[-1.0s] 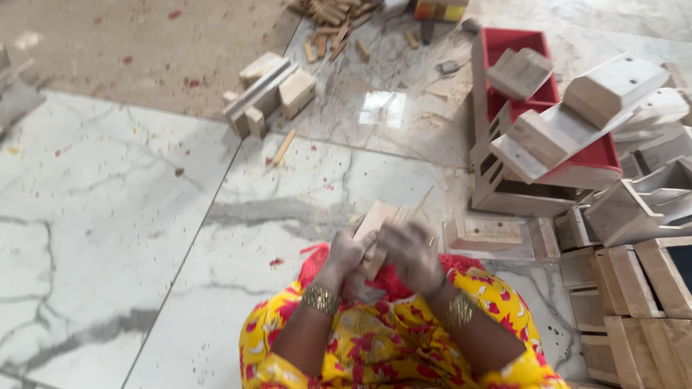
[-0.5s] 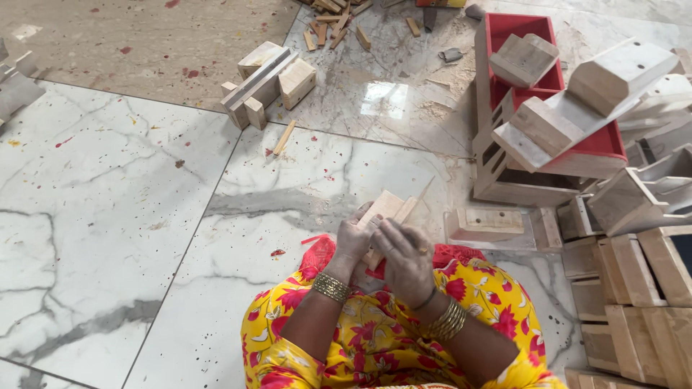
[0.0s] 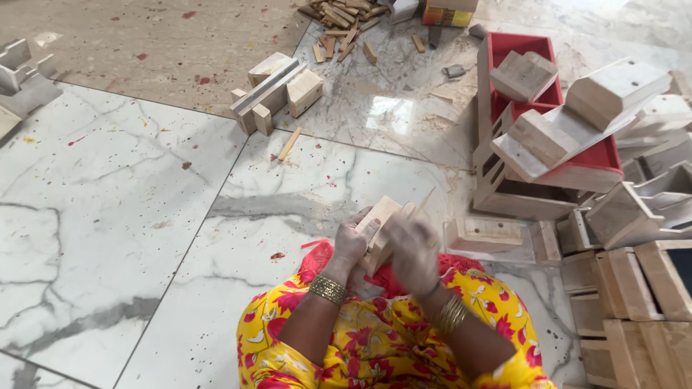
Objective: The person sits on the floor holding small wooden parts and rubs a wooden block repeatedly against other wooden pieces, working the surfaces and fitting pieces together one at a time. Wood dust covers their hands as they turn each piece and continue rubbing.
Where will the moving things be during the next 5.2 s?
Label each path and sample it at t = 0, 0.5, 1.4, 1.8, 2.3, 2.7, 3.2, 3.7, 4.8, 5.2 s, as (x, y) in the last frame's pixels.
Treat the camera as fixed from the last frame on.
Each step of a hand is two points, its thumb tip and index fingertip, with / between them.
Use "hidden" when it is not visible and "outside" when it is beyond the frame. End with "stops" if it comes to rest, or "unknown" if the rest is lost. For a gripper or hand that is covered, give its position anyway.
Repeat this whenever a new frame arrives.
gray piece of sandpaper: (378, 236) (378, 245) (389, 229) (383, 238) (386, 237) (388, 241) (385, 243) (392, 238) (413, 210) (415, 203)
right hand: (406, 234)/(389, 222) (398, 253)/(385, 241) (393, 232)/(383, 230) (396, 242)/(375, 242) (396, 242)/(379, 236) (399, 251)/(382, 243) (405, 249)/(379, 246) (403, 240)/(387, 236) (413, 231)/(399, 228) (412, 224)/(398, 220)

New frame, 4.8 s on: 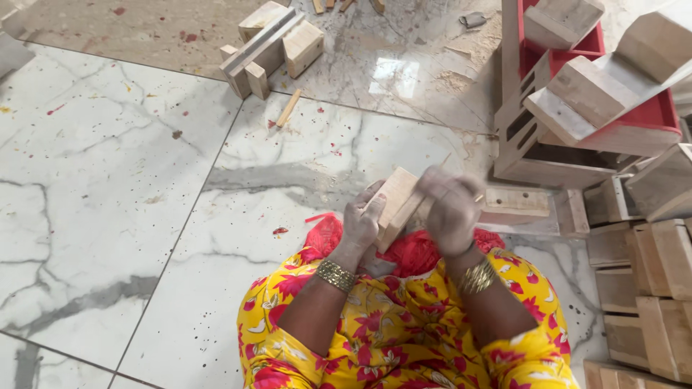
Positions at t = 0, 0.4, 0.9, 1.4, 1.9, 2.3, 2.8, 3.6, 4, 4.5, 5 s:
pale wooden stand with attached blocks: (397, 203) (399, 202) (396, 204) (400, 202) (399, 203) (367, 203) (337, 184) (349, 172) (348, 180) (351, 176) (358, 176)
gray piece of sandpaper: (432, 176) (436, 169) (424, 182) (435, 188) (451, 186) (425, 175) (392, 190) (359, 186) (353, 202) (365, 195) (380, 207)
left hand: (382, 195)/(386, 181) (385, 194)/(387, 178) (382, 196)/(386, 181) (385, 196)/(389, 181) (380, 198)/(382, 183) (334, 190)/(341, 174) (292, 173)/(305, 165) (328, 181)/(328, 158) (321, 186)/(327, 166) (330, 185)/(337, 172) (341, 183)/(347, 168)
right hand: (432, 200)/(417, 197) (432, 193)/(416, 188) (412, 197)/(407, 195) (437, 196)/(420, 194) (451, 195)/(437, 188) (422, 191)/(412, 172) (387, 200)/(379, 187) (369, 209)/(379, 176) (371, 227)/(366, 192) (377, 224)/(377, 187) (377, 228)/(388, 193)

